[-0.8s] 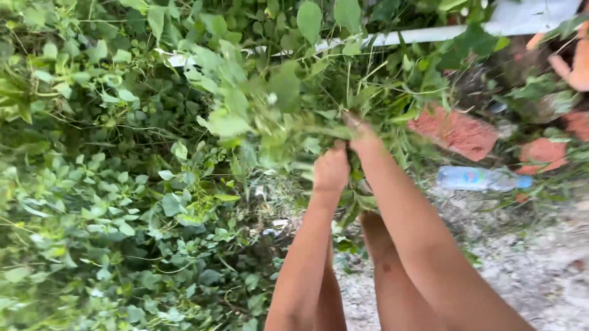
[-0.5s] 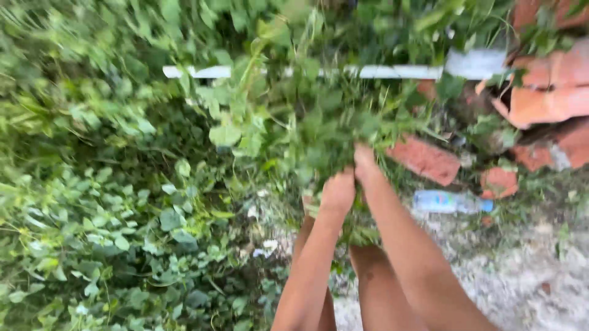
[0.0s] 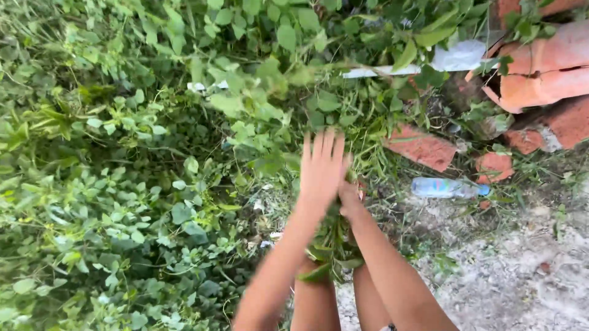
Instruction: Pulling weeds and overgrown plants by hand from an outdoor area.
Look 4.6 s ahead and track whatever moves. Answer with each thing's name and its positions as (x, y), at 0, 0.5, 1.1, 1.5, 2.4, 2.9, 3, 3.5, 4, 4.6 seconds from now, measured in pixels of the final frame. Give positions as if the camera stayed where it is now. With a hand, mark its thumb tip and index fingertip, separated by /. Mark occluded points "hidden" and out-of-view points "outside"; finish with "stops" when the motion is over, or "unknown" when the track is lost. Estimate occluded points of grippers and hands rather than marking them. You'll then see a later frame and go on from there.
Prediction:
bunch of leafy green weeds: (335, 207) (315, 175) (306, 167) (332, 173) (336, 159) (353, 155) (360, 166) (307, 267) outside hidden
left hand: (348, 156)/(339, 134) (256, 155)/(257, 158) (304, 185)/(302, 181) (334, 194)/(331, 191) (332, 135)/(323, 137) (352, 134)/(339, 140) (356, 158)/(344, 159) (295, 287)/(298, 282) outside unknown
right hand: (339, 171)/(331, 174) (317, 161)/(310, 168) (296, 148)/(294, 151) (340, 152)/(330, 151) (347, 135)/(333, 141) (354, 143)/(342, 142) (360, 169)/(348, 167) (317, 263)/(295, 254) outside outside

